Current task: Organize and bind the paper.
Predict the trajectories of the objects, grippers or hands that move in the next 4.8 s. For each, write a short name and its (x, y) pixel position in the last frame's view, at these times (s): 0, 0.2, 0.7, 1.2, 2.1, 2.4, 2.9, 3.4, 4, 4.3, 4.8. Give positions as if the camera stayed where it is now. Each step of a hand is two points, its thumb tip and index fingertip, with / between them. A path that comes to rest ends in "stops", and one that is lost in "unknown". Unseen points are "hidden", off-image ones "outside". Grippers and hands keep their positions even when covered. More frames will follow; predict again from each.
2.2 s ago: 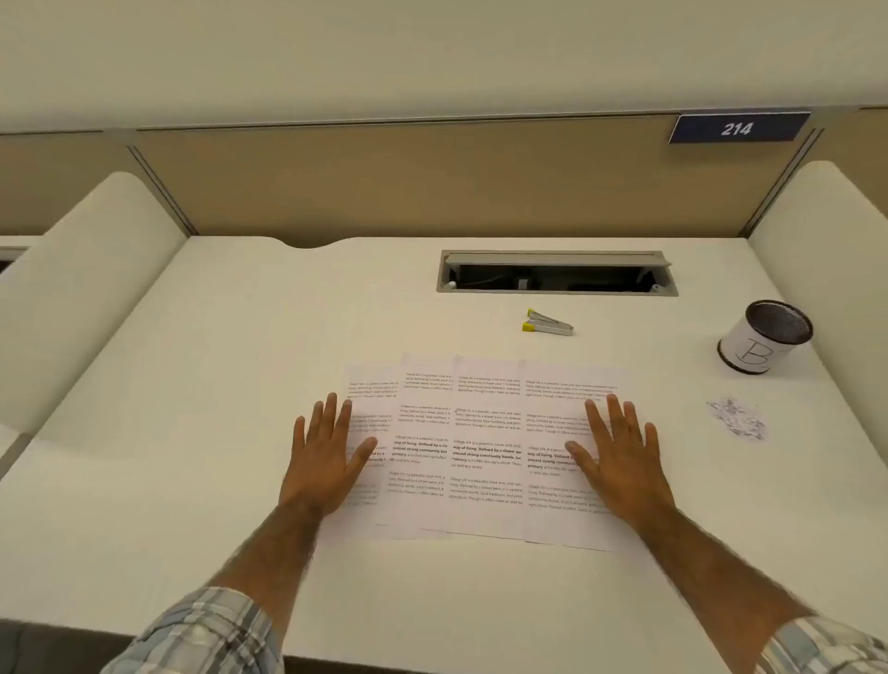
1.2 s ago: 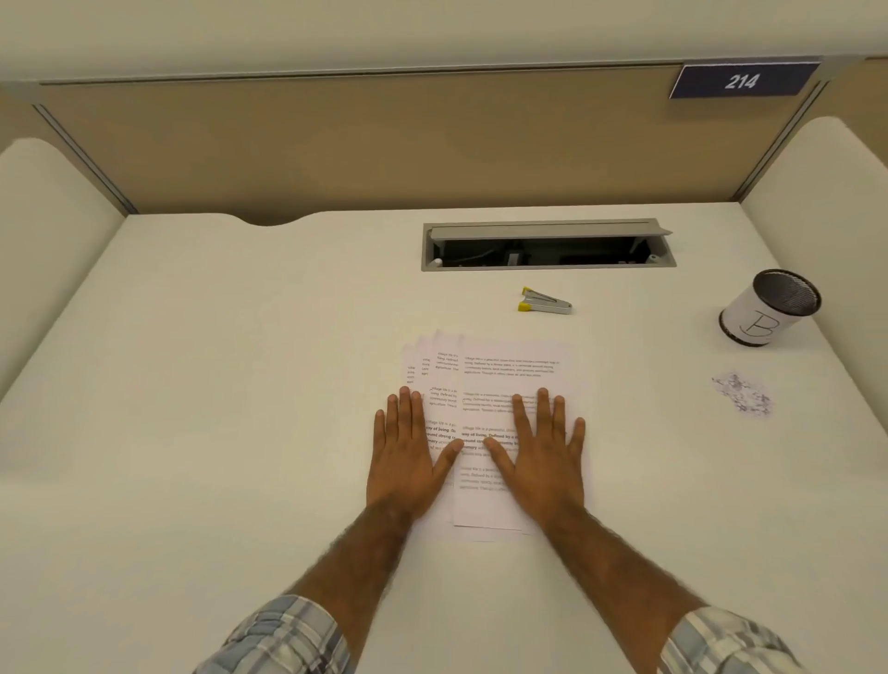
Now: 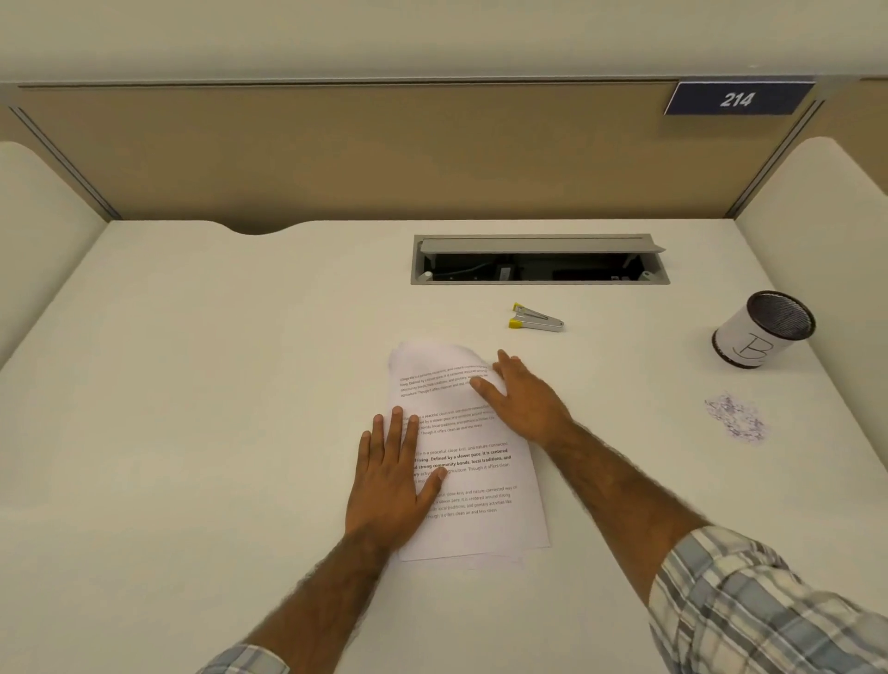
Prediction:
stack of printed white paper sheets: (461, 447) (464, 443) (478, 418) (487, 354) (486, 394) (489, 387) (472, 368) (474, 332) (488, 371) (487, 383) (491, 401)
left hand: (438, 467)/(409, 415) (437, 467)/(409, 416) (414, 408)/(402, 393) (443, 365)/(435, 340) (443, 368)/(443, 351) (455, 373)/(451, 352) (421, 349)/(424, 325) (421, 334)/(408, 302) (411, 379)/(413, 362) (412, 387)/(412, 370) (415, 398)/(417, 390)
right hand: (476, 377)/(501, 353) (488, 378)/(485, 377) (535, 406)/(523, 390) (547, 350)/(543, 328) (542, 372)/(531, 347) (545, 369)/(536, 345) (539, 406)/(525, 391) (551, 401)/(554, 363) (584, 392)/(585, 369) (578, 396)/(581, 378) (578, 407)/(580, 389)

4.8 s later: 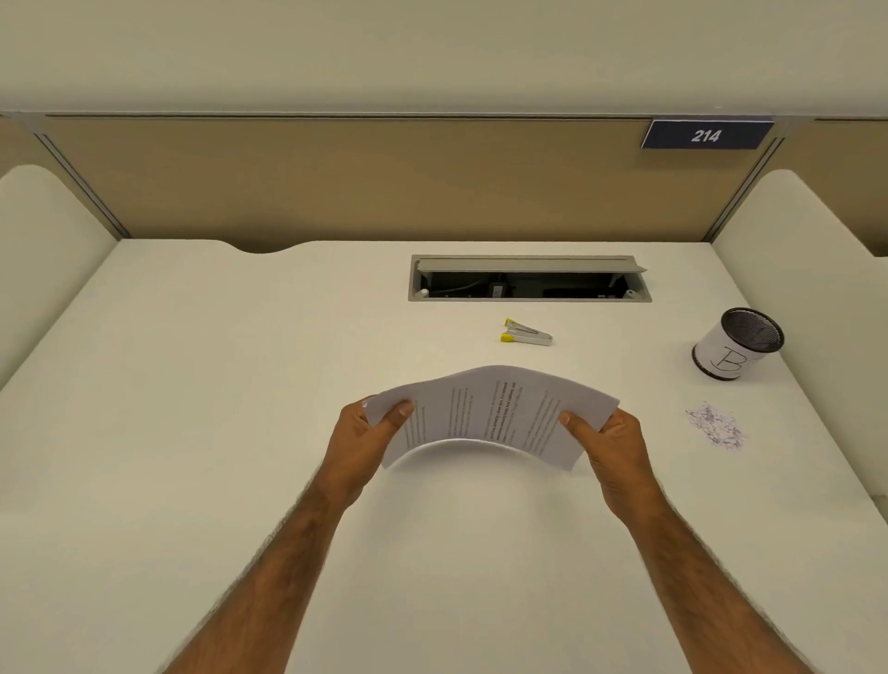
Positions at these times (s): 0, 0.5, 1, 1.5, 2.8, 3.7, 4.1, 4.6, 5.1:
stack of printed white paper sheets: (483, 406) (481, 396) (482, 418) (486, 412) (477, 328) (501, 356) (498, 400) (497, 400) (452, 318)
left hand: (412, 403)/(414, 395) (413, 397)/(418, 390) (403, 395)/(417, 392) (406, 403)/(412, 379) (403, 389)/(394, 352) (458, 362)/(472, 350) (465, 378)/(470, 373) (460, 378)/(468, 366) (393, 322)/(388, 289)
right hand: (564, 412)/(566, 395) (572, 407)/(571, 388) (571, 408)/(568, 389) (578, 400)/(576, 382) (576, 361)/(531, 350) (548, 376)/(542, 362) (542, 387)/(539, 373) (539, 392)/(534, 378) (546, 418)/(546, 388)

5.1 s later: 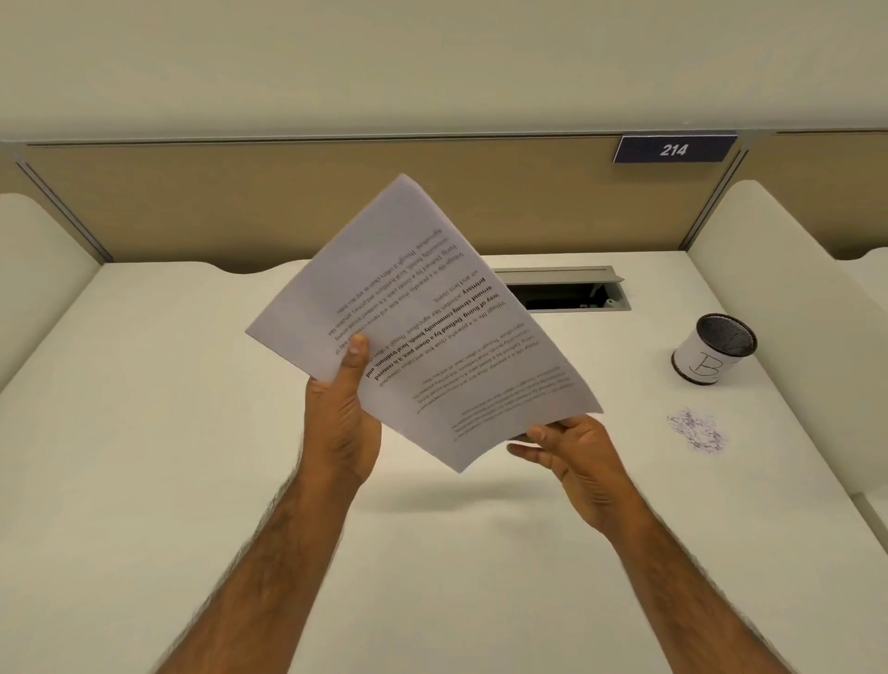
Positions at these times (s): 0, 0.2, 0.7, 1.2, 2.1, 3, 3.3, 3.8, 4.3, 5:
stack of printed white paper sheets: (427, 333) (440, 327) (465, 387) (471, 387) (464, 424) (458, 407) (463, 353) (471, 389) (466, 400) (469, 411)
left hand: (369, 339)/(363, 307) (375, 339)/(370, 307) (387, 392)/(394, 375) (395, 406)/(395, 387) (397, 421)/(402, 411) (364, 388)/(369, 375) (367, 385)/(369, 359) (392, 406)/(402, 390) (427, 389)/(439, 374) (433, 390)/(444, 380)
right hand: (524, 428)/(525, 399) (516, 412)/(524, 373) (556, 410)/(555, 387) (550, 409)/(553, 391) (554, 419)/(546, 406) (563, 421)/(557, 408) (544, 396)/(544, 372) (514, 400)/(515, 375) (501, 401)/(500, 383) (504, 397)/(505, 378)

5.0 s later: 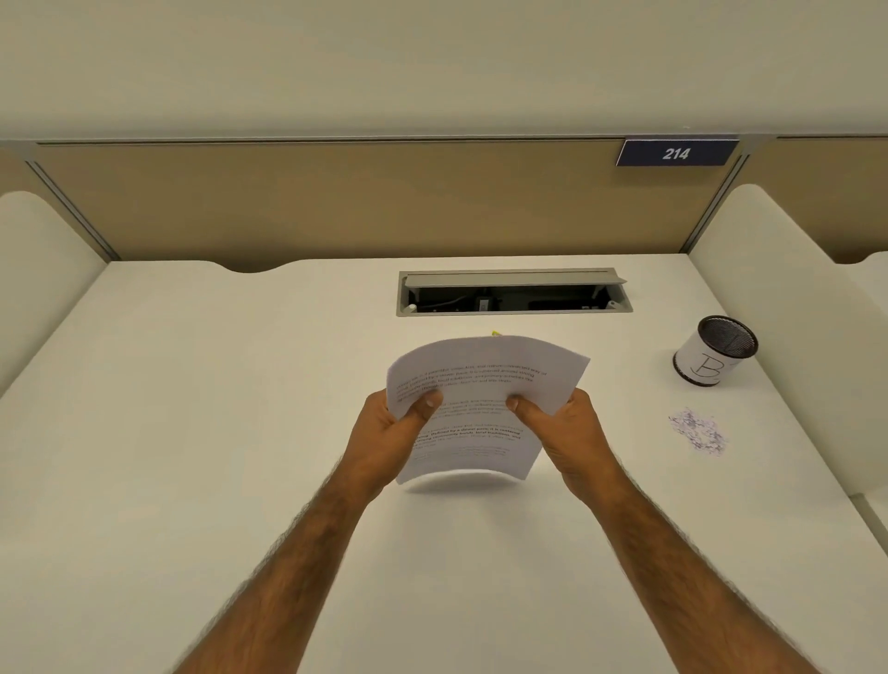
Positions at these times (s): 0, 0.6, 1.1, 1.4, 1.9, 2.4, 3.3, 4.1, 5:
stack of printed white paper sheets: (475, 409) (471, 406) (431, 337) (446, 325) (468, 368) (468, 386) (464, 414) (470, 431) (425, 418)
left hand: (440, 387)/(451, 377) (426, 366)/(433, 357) (358, 328)/(357, 298) (367, 329)/(362, 299) (387, 380)/(396, 374) (394, 397)/(400, 385) (400, 425)/(399, 409) (399, 416)/(402, 407) (356, 401)/(362, 403)
right hand: (509, 395)/(511, 377) (514, 404)/(510, 387) (549, 408)/(544, 389) (526, 400)/(536, 365) (555, 394)/(556, 374) (550, 402)/(551, 384) (550, 420)/(550, 401) (552, 415)/(544, 401) (535, 355)/(538, 365)

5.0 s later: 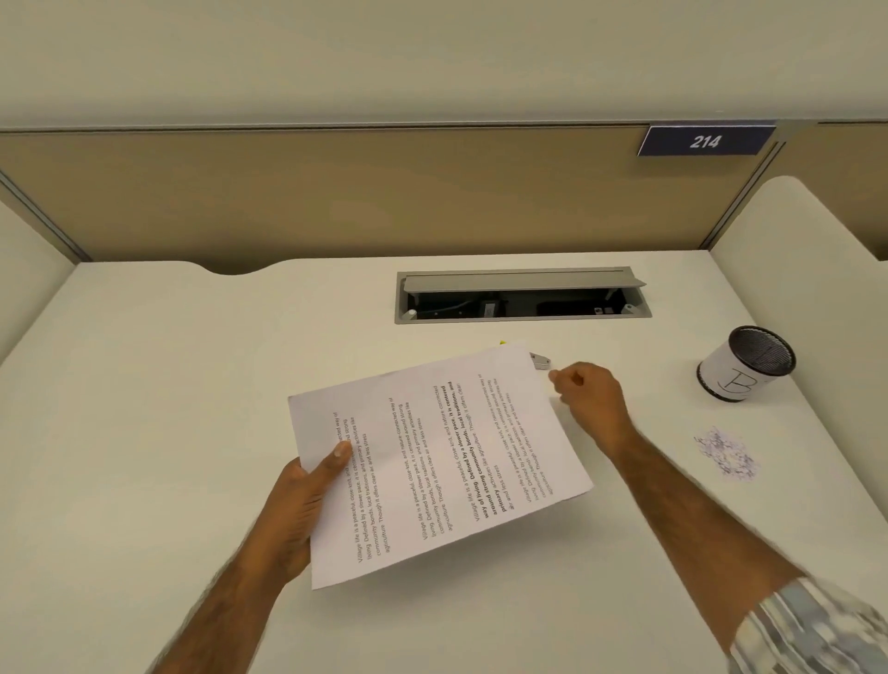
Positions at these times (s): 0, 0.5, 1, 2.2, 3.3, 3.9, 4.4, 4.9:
stack of printed white paper sheets: (430, 456) (455, 425) (479, 396) (504, 398) (521, 418) (521, 417) (525, 416) (505, 410)
small silver stapler with yellow tips: (533, 357) hidden hidden (480, 647) (475, 652) (475, 660) (477, 652) (476, 610)

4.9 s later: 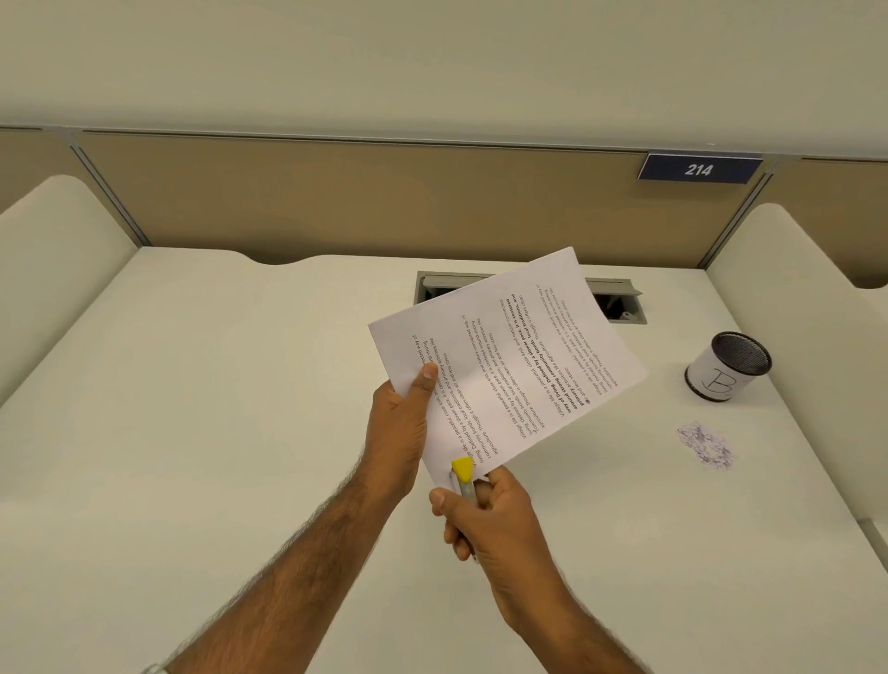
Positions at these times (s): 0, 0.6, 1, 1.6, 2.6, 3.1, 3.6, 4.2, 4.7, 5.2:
stack of printed white paper sheets: (502, 366) (488, 367) (474, 371) (476, 376) (429, 373) (390, 386) (379, 396) (440, 367) (435, 391) (453, 403)
small silver stapler with yellow tips: (468, 496) (475, 490) (478, 491) (485, 490) (510, 502) (513, 357) (498, 332) (512, 328) (512, 328) hidden
left hand: (430, 367)/(440, 359) (425, 371)/(432, 365) (417, 375)/(427, 373) (421, 380)/(432, 377) (376, 385)/(382, 374) (329, 390)/(336, 382) (324, 391)/(334, 390) (381, 364)/(390, 366) (320, 340)/(378, 355) (375, 375)/(398, 366)
right hand: (432, 491)/(449, 459) (446, 483)/(485, 473) (452, 484)/(471, 480) (460, 487)/(469, 478) (508, 468)/(497, 475) (504, 354)/(506, 352) (491, 338)/(497, 328) (420, 449)/(424, 417) (476, 391)/(467, 382) (537, 325)/(525, 327)

